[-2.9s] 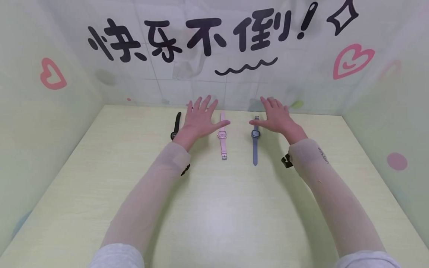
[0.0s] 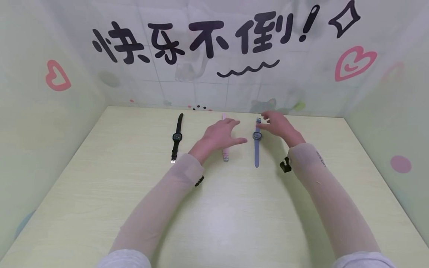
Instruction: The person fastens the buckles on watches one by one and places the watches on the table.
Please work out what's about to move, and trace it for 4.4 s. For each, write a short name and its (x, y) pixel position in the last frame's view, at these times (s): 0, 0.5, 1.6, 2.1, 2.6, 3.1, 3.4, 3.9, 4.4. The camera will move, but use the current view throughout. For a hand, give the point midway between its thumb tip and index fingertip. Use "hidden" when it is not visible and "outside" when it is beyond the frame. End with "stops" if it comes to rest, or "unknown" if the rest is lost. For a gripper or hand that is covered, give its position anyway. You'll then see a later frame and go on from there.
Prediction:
left hand: (237, 131) (243, 140) (250, 157) (251, 157) (248, 156) (246, 157) stops
right hand: (253, 121) (253, 124) (253, 128) (253, 130) (252, 128) (254, 125) (255, 124) stops

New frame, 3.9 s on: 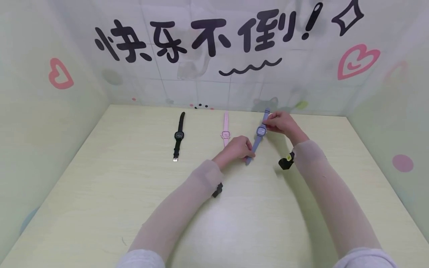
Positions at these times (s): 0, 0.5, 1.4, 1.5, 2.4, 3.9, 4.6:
blue watch: (261, 131) (262, 131) (261, 131) (260, 131) (258, 132) (256, 131) (250, 134)
left hand: (246, 154) (245, 154) (242, 155) (241, 156) (238, 156) (235, 148) (235, 129)

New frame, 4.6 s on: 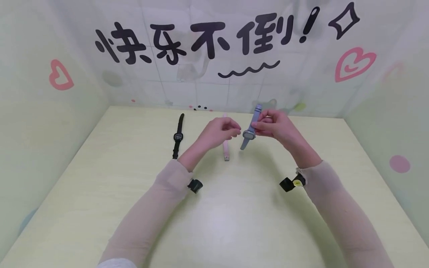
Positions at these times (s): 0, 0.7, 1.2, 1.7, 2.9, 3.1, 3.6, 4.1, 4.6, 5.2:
blue watch: (249, 135) (242, 138) (239, 138) (238, 138) (239, 134) (240, 134) (242, 134) (242, 136) (240, 138) (237, 141)
left hand: (234, 130) (239, 117) (239, 117) (238, 118) (238, 114) (238, 114) (240, 115) (238, 116) (235, 119) (228, 123)
right hand: (250, 123) (242, 126) (239, 127) (240, 130) (238, 143) (234, 145) (231, 141) (236, 137) (239, 136) (240, 135)

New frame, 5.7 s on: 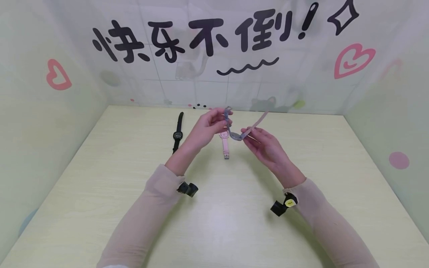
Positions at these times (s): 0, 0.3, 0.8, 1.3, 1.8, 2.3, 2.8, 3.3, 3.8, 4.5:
left hand: (223, 118) (223, 119) (221, 120) (220, 120) (219, 115) (215, 111) (217, 112) (218, 113) stops

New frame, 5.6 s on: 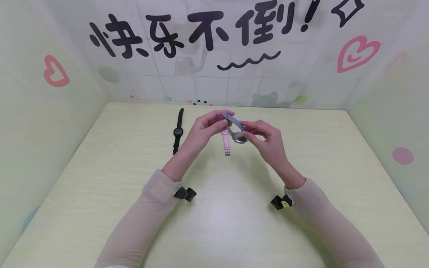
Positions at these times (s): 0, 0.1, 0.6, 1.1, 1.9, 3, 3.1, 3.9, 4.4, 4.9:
blue watch: (239, 137) (239, 138) (237, 140) (238, 141) (240, 141) (237, 142) (236, 142) (233, 144) (232, 147) (227, 145)
left hand: (224, 117) (224, 118) (227, 124) (230, 126) (226, 124) (228, 130) (228, 130) (230, 133) stops
right hand: (236, 128) (235, 129) (232, 130) (235, 131) (235, 131) (232, 133) (232, 133) (227, 125) (226, 128) (236, 128)

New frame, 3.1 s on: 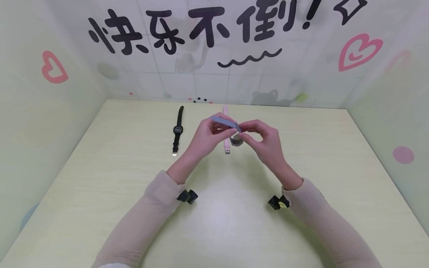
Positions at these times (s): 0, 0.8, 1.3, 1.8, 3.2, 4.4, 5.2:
blue watch: (237, 140) (234, 142) (232, 145) (228, 143) (227, 141) (228, 144) (227, 145)
right hand: (233, 130) (228, 122) (227, 126) (237, 126) stops

